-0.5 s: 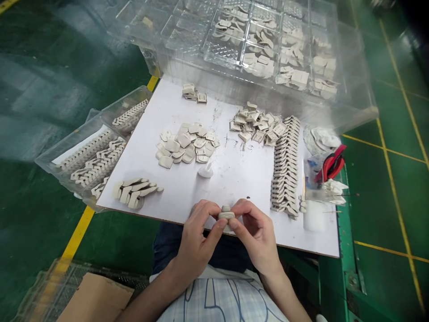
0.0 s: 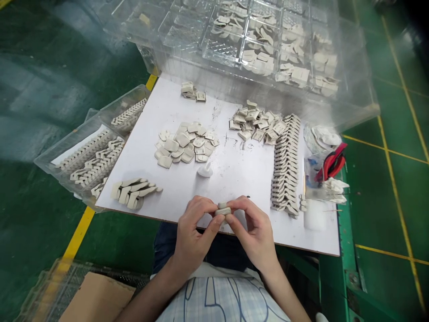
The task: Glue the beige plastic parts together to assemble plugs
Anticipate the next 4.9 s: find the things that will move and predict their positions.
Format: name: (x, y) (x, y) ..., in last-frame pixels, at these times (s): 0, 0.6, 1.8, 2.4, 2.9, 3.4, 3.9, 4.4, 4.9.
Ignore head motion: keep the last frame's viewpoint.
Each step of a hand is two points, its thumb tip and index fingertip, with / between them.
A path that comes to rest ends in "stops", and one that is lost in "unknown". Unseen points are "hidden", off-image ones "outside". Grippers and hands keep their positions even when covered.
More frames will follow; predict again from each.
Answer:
right hand: (224, 214)/(223, 211) (228, 218)/(228, 223) (228, 218)/(228, 222) (227, 219)/(228, 218) (228, 220)/(229, 224) (229, 221)/(230, 226) (227, 221)/(227, 224) (228, 219)/(230, 225) (224, 235)/(228, 224)

